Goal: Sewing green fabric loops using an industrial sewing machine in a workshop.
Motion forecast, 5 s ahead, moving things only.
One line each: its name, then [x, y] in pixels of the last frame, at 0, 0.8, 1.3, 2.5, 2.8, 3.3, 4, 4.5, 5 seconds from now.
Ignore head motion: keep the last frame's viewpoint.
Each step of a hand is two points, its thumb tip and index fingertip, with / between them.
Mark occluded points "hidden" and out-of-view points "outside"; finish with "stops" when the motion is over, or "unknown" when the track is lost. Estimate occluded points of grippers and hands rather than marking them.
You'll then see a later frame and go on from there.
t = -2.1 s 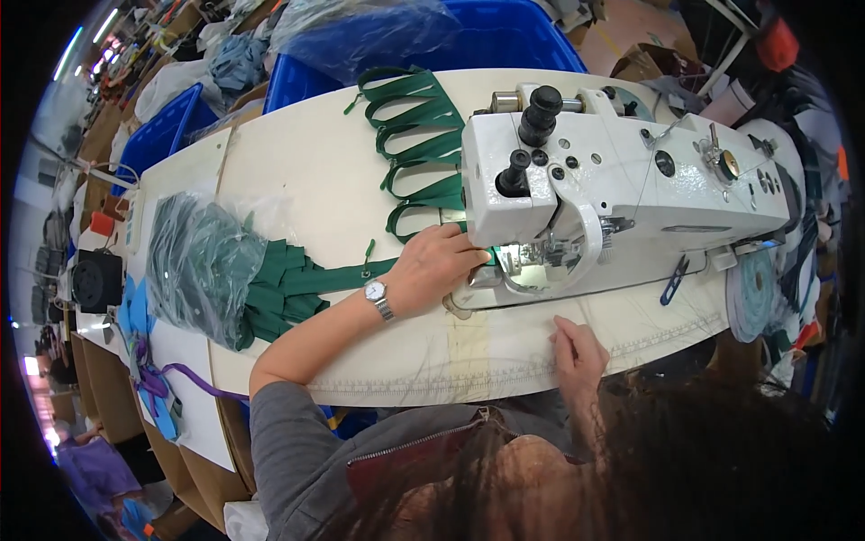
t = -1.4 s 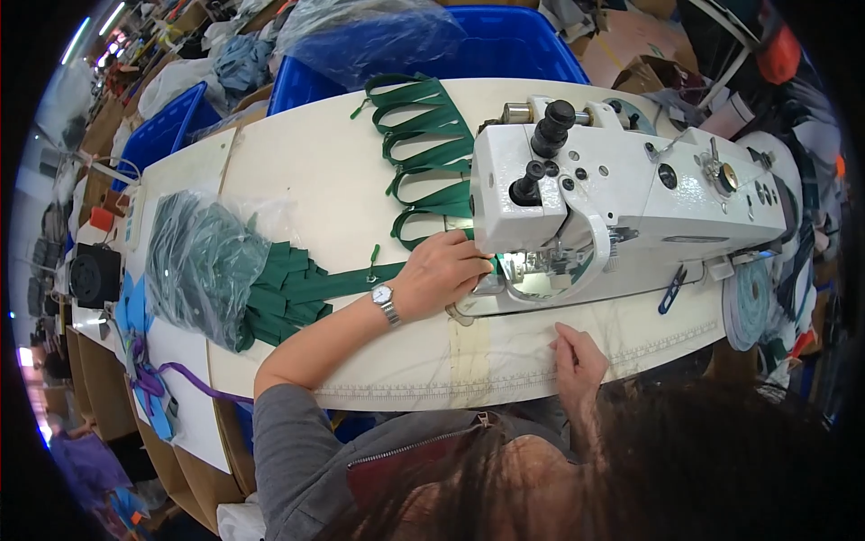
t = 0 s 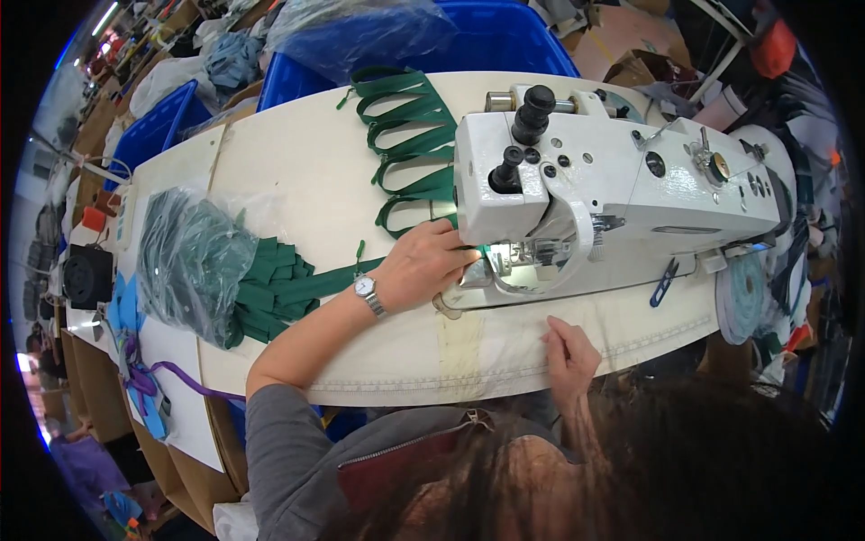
green zipper strip: [372, 268] [434, 295] [413, 272] [407, 231] [411, 223] stops
green zipper strip: hidden hidden hidden hidden hidden hidden [259, 257] [338, 280] [372, 265]
left hand: [463, 271]/[476, 259] [424, 286]/[441, 244] [439, 308]/[466, 296] [458, 271]/[470, 260] [461, 267]/[470, 259] [383, 243]/[387, 236] [239, 283]/[238, 268] [417, 285]/[434, 275] [457, 281]/[475, 268]
right hand: [552, 334]/[551, 319] [425, 350]/[425, 330] [477, 310]/[464, 322] [544, 338]/[545, 326] [546, 338]/[547, 327] [545, 339]/[546, 328] [278, 262]/[283, 258] [480, 325]/[481, 313] [543, 347]/[545, 341]

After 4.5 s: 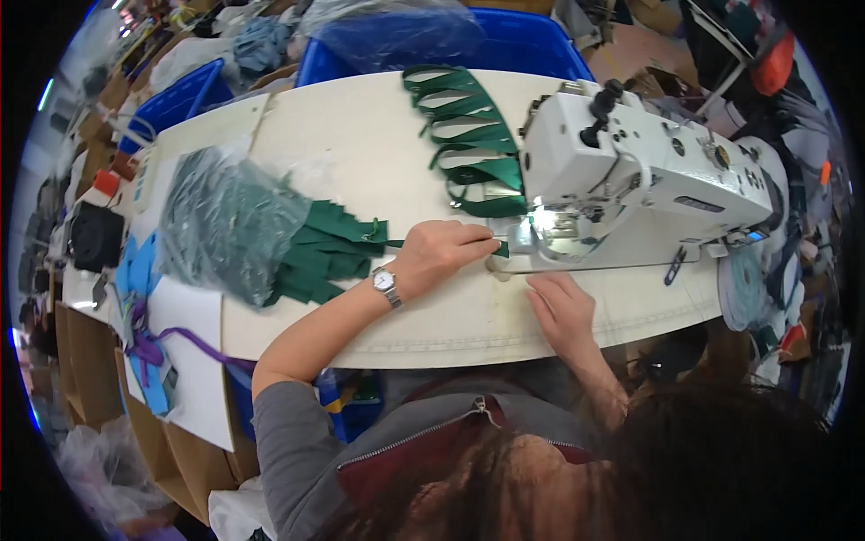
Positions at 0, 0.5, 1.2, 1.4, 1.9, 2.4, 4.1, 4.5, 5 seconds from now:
green zipper strip: [396, 243] [439, 227] [436, 223] [437, 220] [435, 218] [437, 202] [472, 197] [473, 191] [488, 172]
left hand: [473, 253]/[492, 242] [506, 253]/[523, 242] [506, 249]/[520, 239] [510, 248]/[523, 238] [504, 244]/[518, 235] [442, 215]/[464, 187] [502, 246]/[517, 237] [506, 243]/[522, 236] [471, 218]/[487, 210]
right hand: [529, 292]/[531, 280] [577, 321]/[580, 314] [575, 326]/[579, 318] [576, 323]/[579, 316] [577, 324]/[581, 315] [556, 321]/[562, 305] [588, 304]/[584, 297] unknown

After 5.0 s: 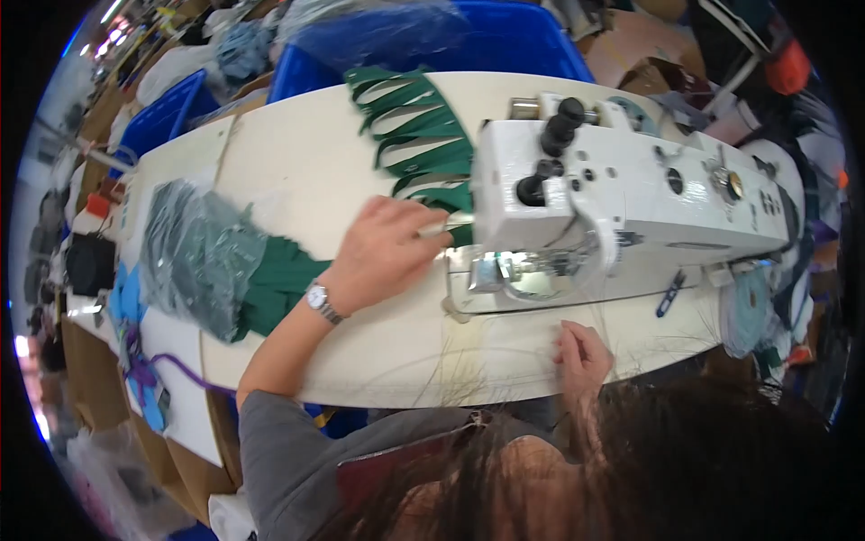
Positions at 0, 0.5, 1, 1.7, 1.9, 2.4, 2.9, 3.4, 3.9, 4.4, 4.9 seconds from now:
green zipper strip: hidden [310, 259] [357, 291] [384, 265] [386, 264] [383, 265] [381, 260] [418, 268] [455, 288] [423, 239] [424, 232]
left hand: [427, 248]/[444, 240] [278, 245]/[275, 234] [427, 296]/[447, 286] [464, 269]/[482, 260] [471, 274]/[488, 264] [472, 269]/[486, 263] [469, 266]/[486, 260] [434, 274]/[458, 240] [427, 282]/[462, 269] [466, 278]/[485, 271] [470, 274]/[485, 268]
right hand: [563, 336]/[562, 326] [338, 260]/[343, 248] [496, 323]/[493, 310] [571, 343]/[573, 334] [571, 343]/[572, 335] [570, 343]/[572, 334] [571, 342]/[574, 332] [522, 347]/[525, 332] [488, 302]/[464, 314] [561, 340]/[554, 332] [557, 337]/[551, 329]

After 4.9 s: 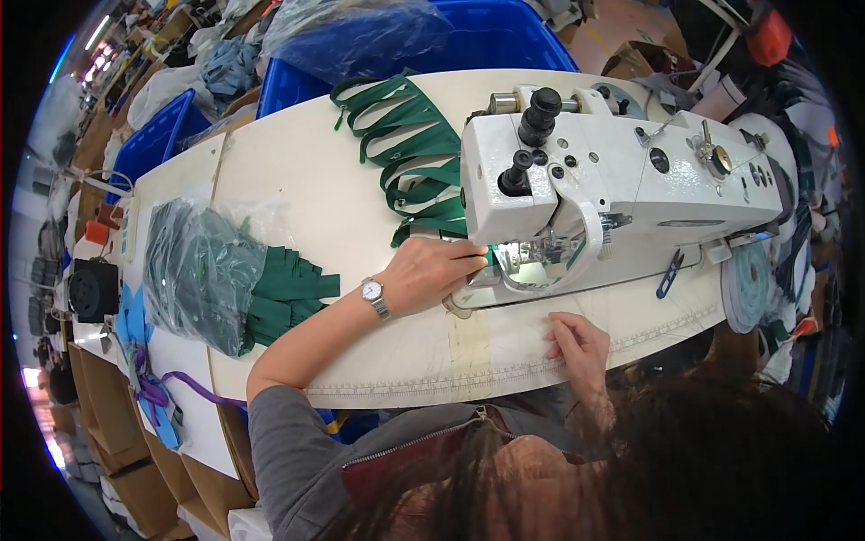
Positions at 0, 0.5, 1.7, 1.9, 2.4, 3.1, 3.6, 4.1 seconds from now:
green zipper strip: [414, 235] [415, 234] [417, 216] stops
green zipper strip: hidden hidden hidden hidden [299, 276] [375, 283] stops
left hand: [463, 272]/[478, 264] [466, 275]/[475, 270] [459, 252]/[467, 246] [386, 246]/[390, 241] [329, 292]/[331, 277] [461, 284]/[478, 270] [464, 272]/[478, 265] [465, 274]/[481, 263]

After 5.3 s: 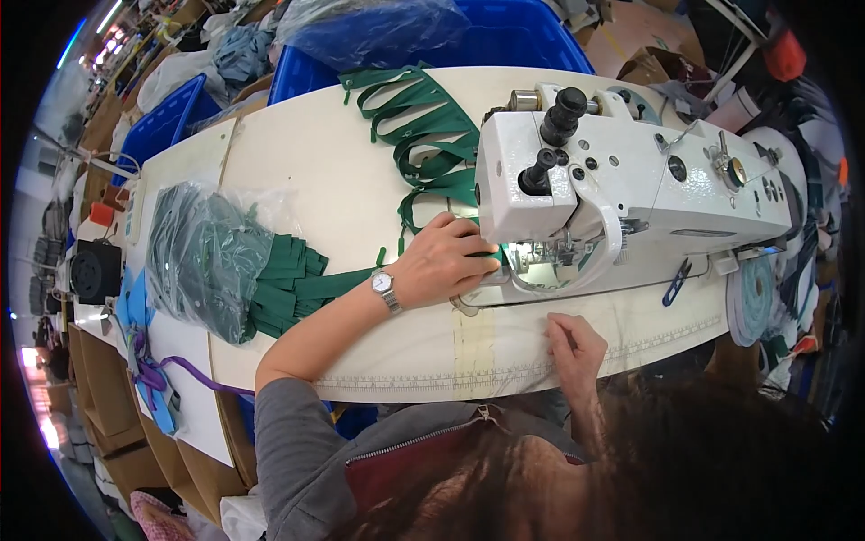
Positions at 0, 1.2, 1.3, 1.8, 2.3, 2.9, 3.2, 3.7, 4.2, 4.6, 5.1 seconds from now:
green zipper strip: [418, 119] [418, 119] [418, 119] [418, 119] [418, 119] [418, 119] [418, 119] [418, 119] [418, 119] [418, 119] [339, 123]
green zipper strip: [432, 160] [432, 160] [432, 160] [432, 160] [432, 160] [432, 160] [432, 160] [432, 160] [432, 160] [432, 160] [368, 144]
green zipper strip: [434, 206] [434, 206] [434, 206] [434, 206] [434, 206] [434, 206] [434, 206] [434, 206] [434, 206] [434, 206] [391, 170]
green zipper strip: [385, 273] [393, 230] [383, 242] [442, 260] [422, 242] [419, 235] [420, 233] [422, 230] [423, 224] [437, 204] [470, 211]
chain of green fabric loops: [424, 135] [424, 135] [424, 135] [424, 135] [424, 135] [424, 135] [424, 135] [424, 135] [424, 135] [409, 132] [381, 140]
left hand: [478, 274]/[491, 267] [403, 233]/[423, 206] [383, 246]/[404, 211] [412, 274]/[429, 236] [465, 278]/[484, 270] [471, 270]/[486, 262] [474, 268]/[488, 261] [475, 267]/[489, 258] [474, 262]/[488, 254] [468, 238]/[469, 236] [454, 215]/[456, 219]

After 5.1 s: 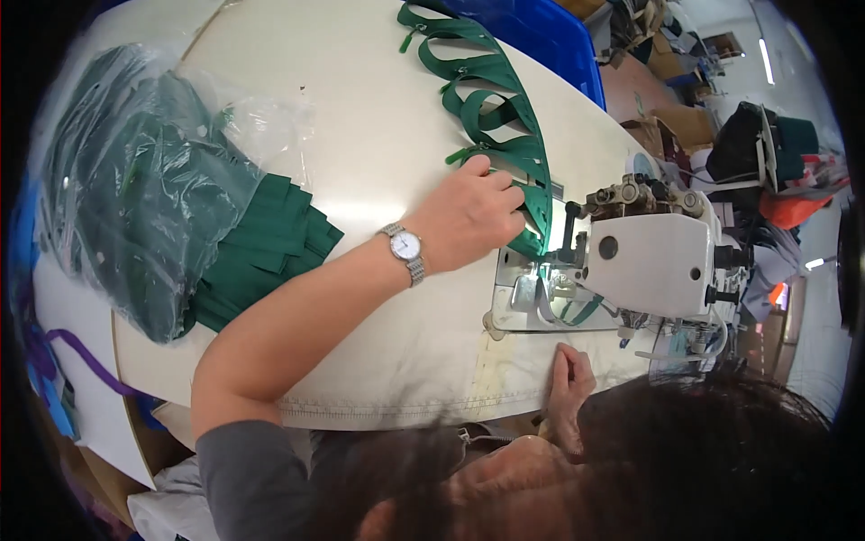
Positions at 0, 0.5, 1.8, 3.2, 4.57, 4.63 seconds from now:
green zipper strip: [465, 61] [497, 62] hidden [540, 207] hidden hidden
green zipper strip: [488, 111] [509, 121] [475, 190] [489, 251] hidden hidden
green zipper strip: [506, 161] [530, 173] [526, 261] [464, 335] hidden hidden
green zipper strip: [514, 223] [507, 230] [474, 263] [446, 275] [533, 266] [533, 266]
chain of green fabric loops: [489, 111] [494, 109] [445, 159] [427, 198] [551, 207] [551, 207]
left hand: [492, 220]/[492, 225] [513, 228]/[517, 233] [498, 173]/[483, 158] [432, 343]/[438, 335] outside/[555, 538] [556, 528]/[551, 524]
right hand: [559, 354]/[560, 346] [558, 353]/[559, 343] [548, 347]/[551, 339] [545, 345]/[547, 338] [559, 344]/[561, 334] [569, 329]/[574, 319]

